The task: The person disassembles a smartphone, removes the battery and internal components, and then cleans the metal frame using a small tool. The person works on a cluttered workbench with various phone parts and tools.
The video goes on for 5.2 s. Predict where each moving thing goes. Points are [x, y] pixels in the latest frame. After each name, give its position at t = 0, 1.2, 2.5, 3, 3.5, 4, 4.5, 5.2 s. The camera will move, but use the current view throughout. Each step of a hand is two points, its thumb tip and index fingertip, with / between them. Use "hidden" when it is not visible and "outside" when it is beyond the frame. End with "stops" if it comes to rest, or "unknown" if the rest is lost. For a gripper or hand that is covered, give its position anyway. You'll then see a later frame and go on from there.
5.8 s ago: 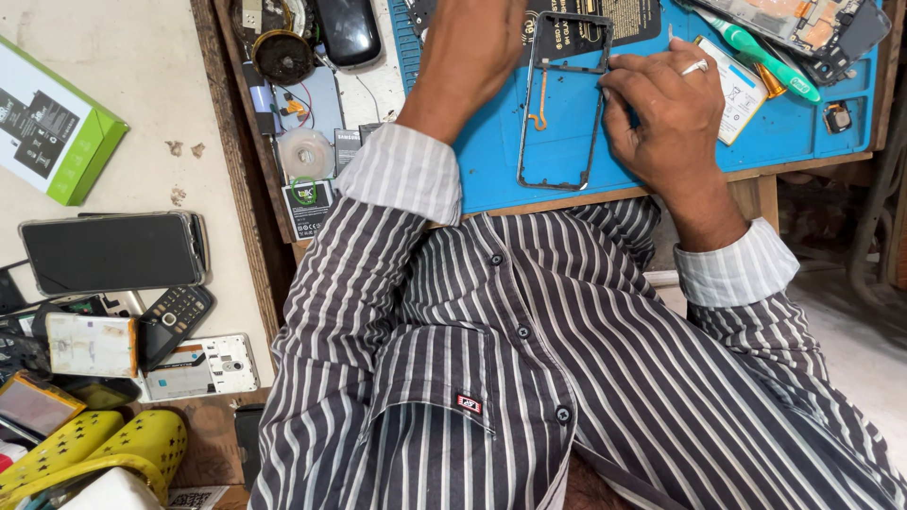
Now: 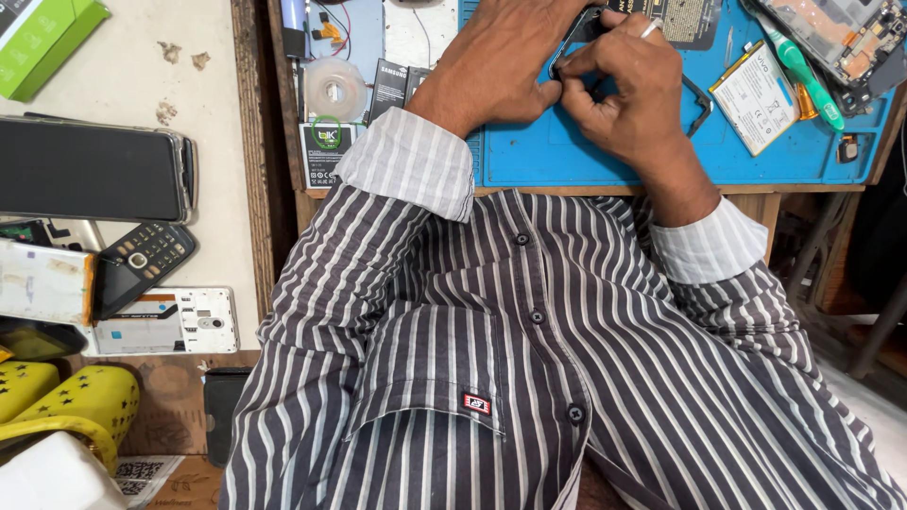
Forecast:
left hand: [550, 83]/outside [562, 94]/outside [558, 88]/outside [568, 101]/outside [555, 86]/outside [564, 92]/outside [566, 95]/outside [549, 86]/outside
right hand: [575, 77]/[576, 74] [592, 53]/[594, 54] [583, 68]/[586, 64] [603, 40]/[604, 38] [575, 78]/[581, 82] [589, 59]/[590, 60] [588, 58]/[592, 50] [571, 78]/[581, 80]

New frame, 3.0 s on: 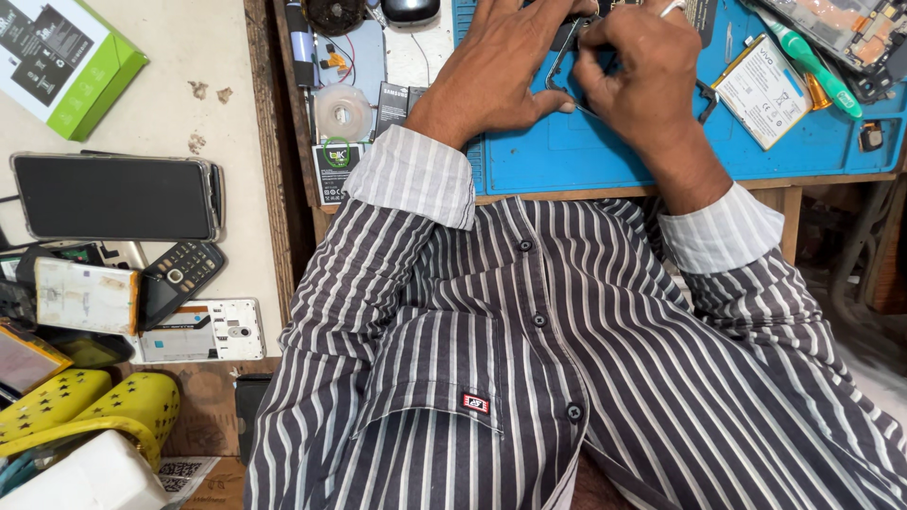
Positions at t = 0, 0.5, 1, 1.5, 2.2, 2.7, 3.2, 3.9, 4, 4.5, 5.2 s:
black metal phone frame: [631, 88] [634, 87] [633, 87] [632, 87] [631, 89] [631, 86] [646, 75] [661, 76] [661, 78] [639, 55] [654, 75]
small thin scraping blade: hidden hidden hidden hidden hidden [603, 59] [697, 58] [761, 69] [791, 67] [778, 79] outside
left hand: [565, 109]/outside [552, 95]/outside [561, 100]/outside [563, 103]/outside [546, 95]/outside [566, 112]/outside [602, 96]/[613, 47] [592, 15]/[574, 2] [577, 7]/outside [577, 133]/outside [591, 123]/[593, 69]
right hand: [593, 48]/[593, 46] [568, 86]/[573, 90] [580, 67]/[580, 68] [579, 66]/[581, 59] [564, 87]/[572, 88] [617, 56]/[619, 59] [695, 59]/[723, 56] [759, 72]/[783, 73] [798, 70]/[823, 70] [775, 78]/[813, 61] [712, 13]/outside

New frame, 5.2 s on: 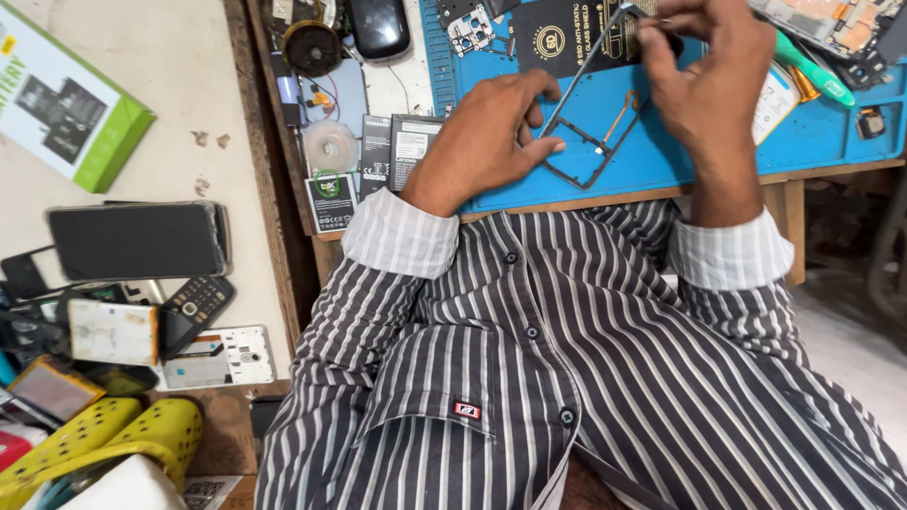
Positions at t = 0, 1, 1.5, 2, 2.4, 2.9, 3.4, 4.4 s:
black metal phone frame: [612, 96] [595, 100] [593, 99] [592, 99] [590, 100] [585, 99] [586, 100] [597, 102]
small thin scraping blade: [649, 21] [599, 43] [592, 49] [554, 108] [560, 95] [555, 92] [550, 109] [540, 141]
left hand: [558, 145]/[553, 95] [553, 128]/[546, 107] [552, 129]/[546, 107] [548, 127]/[542, 104] [544, 157]/[530, 126] stops
right hand: [660, 35]/[673, 16] [606, 47]/[613, 44] [601, 53]/[605, 50] [566, 109]/[572, 108] [570, 104]/[576, 105] [561, 105]/[567, 107] [550, 119]/[557, 123] [545, 143]/[551, 142]

